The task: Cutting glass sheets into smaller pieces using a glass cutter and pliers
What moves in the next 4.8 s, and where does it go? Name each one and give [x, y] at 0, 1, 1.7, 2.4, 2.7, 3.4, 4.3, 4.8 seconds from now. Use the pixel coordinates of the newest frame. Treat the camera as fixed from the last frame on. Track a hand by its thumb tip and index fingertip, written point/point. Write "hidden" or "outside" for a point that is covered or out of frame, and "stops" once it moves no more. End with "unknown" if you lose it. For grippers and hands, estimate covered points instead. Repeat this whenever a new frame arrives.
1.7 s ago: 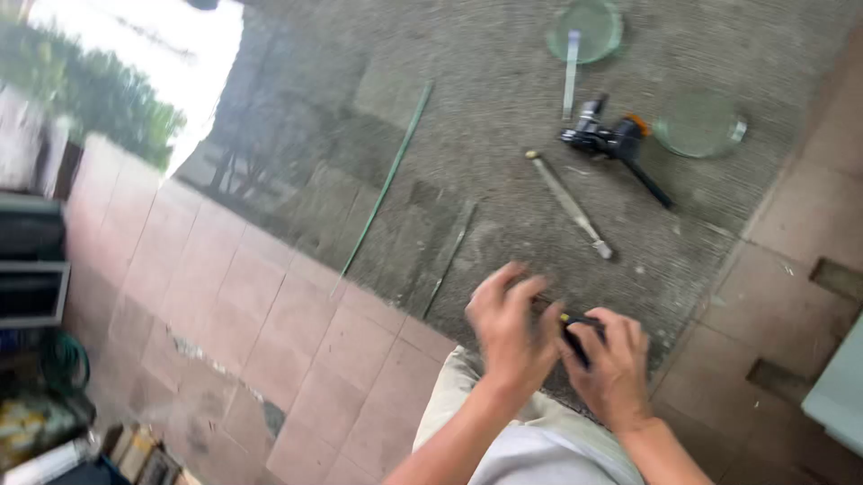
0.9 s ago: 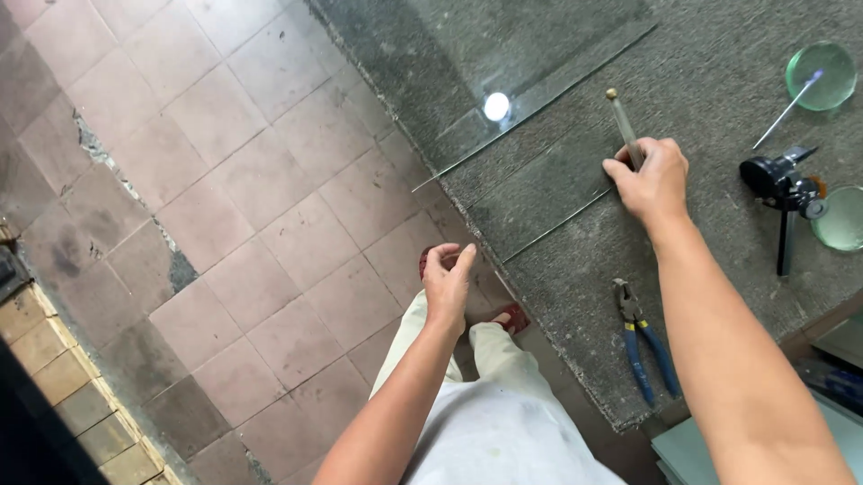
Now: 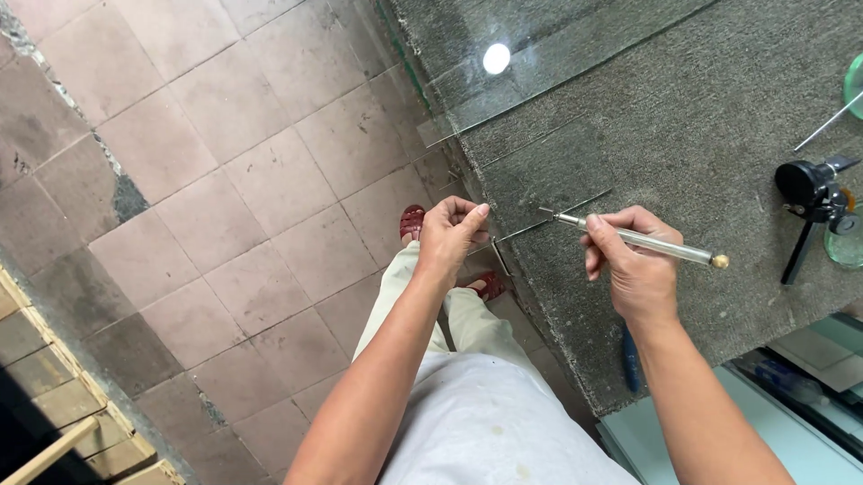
pen-style glass cutter with brass end: [636, 238] [587, 248] [577, 247] [560, 208] [546, 202] [561, 212] [579, 193] [686, 153]
small clear glass piece: [533, 191] [520, 192] [514, 193] [499, 209] [487, 208] [489, 213] [457, 238] [496, 251]
squarish clear glass offcut: hidden hidden hidden hidden hidden hidden [538, 188] [607, 135]
left hand: [488, 206]/[481, 212] [486, 206]/[482, 213] [485, 206]/[481, 213] [478, 213]/[474, 218] [481, 213]/[476, 220] [478, 214]/[476, 216] [436, 248]/[442, 243] [486, 271]/[477, 255]
right hand: [588, 217]/[593, 225] [554, 226]/[558, 227] [547, 223]/[560, 235] [533, 188]/[542, 195] [521, 179]/[529, 186] [535, 195]/[540, 200] [526, 229]/[584, 175] [613, 193]/[689, 160]

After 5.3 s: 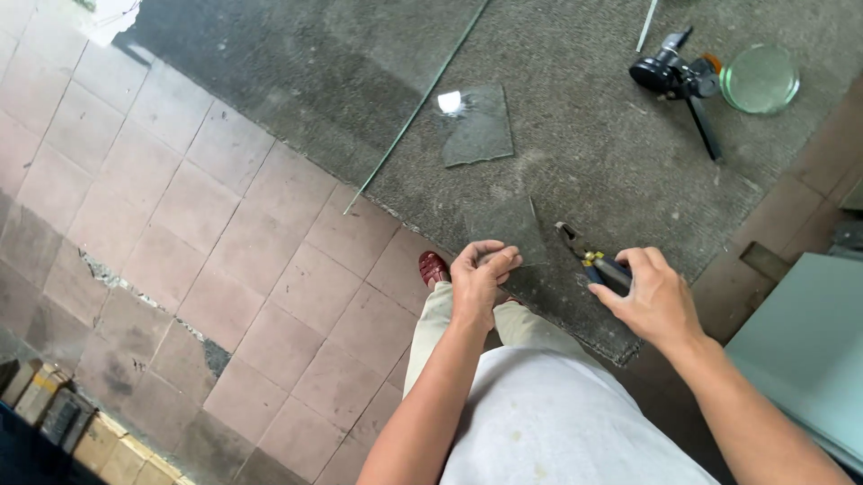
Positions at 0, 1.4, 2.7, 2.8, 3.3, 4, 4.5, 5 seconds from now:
pen-style glass cutter with brass end: [610, 272] [619, 309] [685, 353] [711, 358] [783, 446] outside outside outside
blue-handled pliers: [593, 261] [663, 229] stops
small clear glass piece: [506, 233] [546, 248] [562, 257] [585, 272] [766, 382] [848, 415] [859, 406] outside
left hand: [513, 252]/[500, 247] [447, 282]/[439, 272] [541, 249]/[530, 216] [555, 260]/[551, 253] [724, 351]/[716, 344] [792, 384]/[788, 378] [799, 391]/[796, 390] [816, 370]/[813, 364]
right hand: [594, 289]/[618, 263] [598, 285]/[604, 285] [666, 324]/[652, 332] [696, 355]/[698, 358] [783, 453]/[772, 455] outside/[860, 474] outside outside

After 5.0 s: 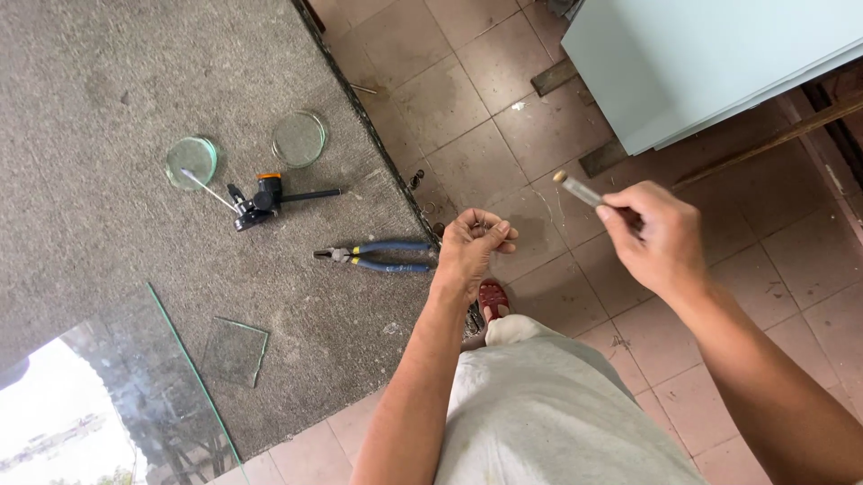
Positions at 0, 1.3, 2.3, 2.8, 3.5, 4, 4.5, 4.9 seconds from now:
pen-style glass cutter with brass end: [593, 199] [530, 304] [371, 365] [378, 367] [483, 305] [555, 277] [585, 244] [594, 230]
small clear glass piece: [529, 222] [399, 321] [324, 364] [328, 358] [386, 339] [490, 261] [513, 233] [509, 227]
left hand: [508, 223]/[500, 225] [377, 324]/[365, 323] [342, 360]/[306, 365] [347, 352]/[311, 359] [383, 326]/[361, 308] [479, 256]/[470, 254] [505, 229]/[497, 229] [489, 222]/[480, 219]
right hand: [602, 208]/[605, 204] [499, 294]/[488, 309] [354, 360]/[356, 360] [359, 358]/[365, 361] [492, 313]/[499, 304] [559, 281]/[555, 284] [588, 248]/[583, 252] [601, 240]/[595, 241]

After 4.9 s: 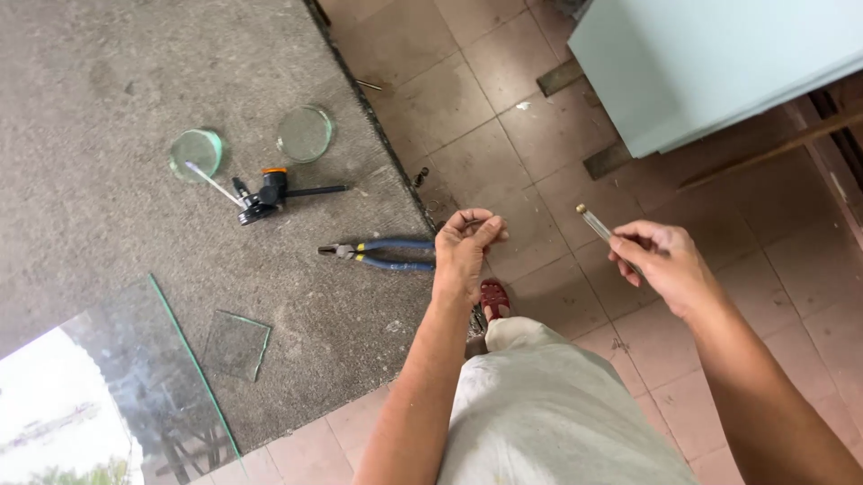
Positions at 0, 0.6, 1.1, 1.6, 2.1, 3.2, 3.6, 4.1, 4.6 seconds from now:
pen-style glass cutter with brass end: [604, 232] [426, 308] [275, 302] stops
blue-handled pliers: [378, 252] [378, 252] [357, 254] [425, 294] [507, 411] [448, 399] [454, 416] [446, 404] [408, 284]
small clear glass piece: [519, 226] [357, 342] [309, 400] [353, 359] [398, 346] [409, 343] [408, 345] [402, 346] hidden
left hand: [499, 220]/[489, 217] [349, 350]/[338, 342] [296, 407]/[293, 404] [347, 359]/[333, 356] [394, 362]/[380, 346] [402, 351]/[373, 322] [400, 349]/[369, 324] [406, 352]/[362, 328] [270, 434]/[271, 427]
right hand: [611, 242]/[604, 242] [444, 318]/[422, 302] [362, 278]/[351, 251] [422, 319]/[430, 323] [502, 456]/[492, 446] [456, 433]/[461, 436] [456, 453]/[461, 459] [451, 426]/[466, 446] [403, 296]/[400, 298]

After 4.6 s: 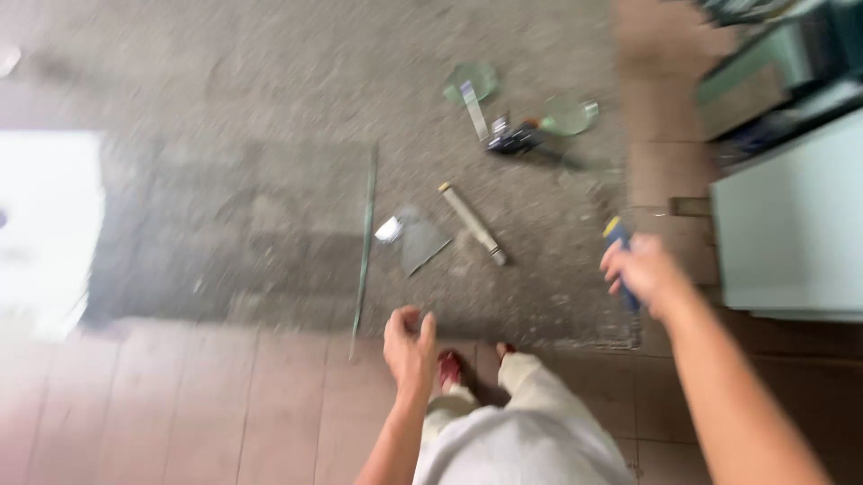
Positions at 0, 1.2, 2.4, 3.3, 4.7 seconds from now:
pen-style glass cutter with brass end: [472, 222] [472, 222] [509, 271] [480, 301] [566, 424]
blue-handled pliers: [622, 259] [557, 228] [570, 221] stops
squarish clear glass offcut: [417, 242] [426, 234] [434, 312] [431, 312] [508, 351]
left hand: [427, 318]/[421, 315] [410, 248]/[406, 251] [434, 328]/[433, 339] [427, 325]/[429, 339] [493, 367]/[491, 367]
right hand: [612, 266]/[608, 267] [563, 238]/[569, 221] [479, 282]/[488, 286] [457, 305]/[468, 303] [576, 434]/[565, 427]

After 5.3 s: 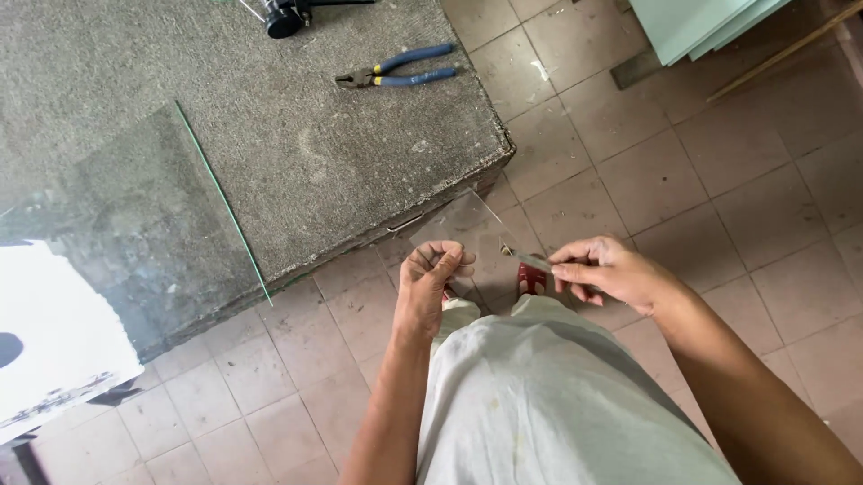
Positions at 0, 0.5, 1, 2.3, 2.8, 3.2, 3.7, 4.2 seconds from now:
pen-style glass cutter with brass end: [542, 265] [567, 230] [443, 187] [364, 227] [456, 196] [461, 249] [518, 260] [576, 245]
squarish clear glass offcut: [465, 232] [431, 231] [351, 186] [329, 190] [333, 208] [391, 210] [446, 225] [482, 225]
left hand: [462, 245]/[459, 249] [426, 246]/[417, 242] [343, 190]/[339, 171] [332, 202]/[290, 193] [329, 212]/[305, 218] [390, 228]/[386, 212] [437, 227]/[437, 231] [479, 234]/[476, 234]
right hand: [552, 272]/[545, 277] [570, 246]/[568, 244] [425, 182]/[423, 203] [341, 228]/[348, 227] [428, 195]/[438, 206] [468, 254]/[463, 260] [526, 265]/[520, 270] [583, 253]/[576, 250]

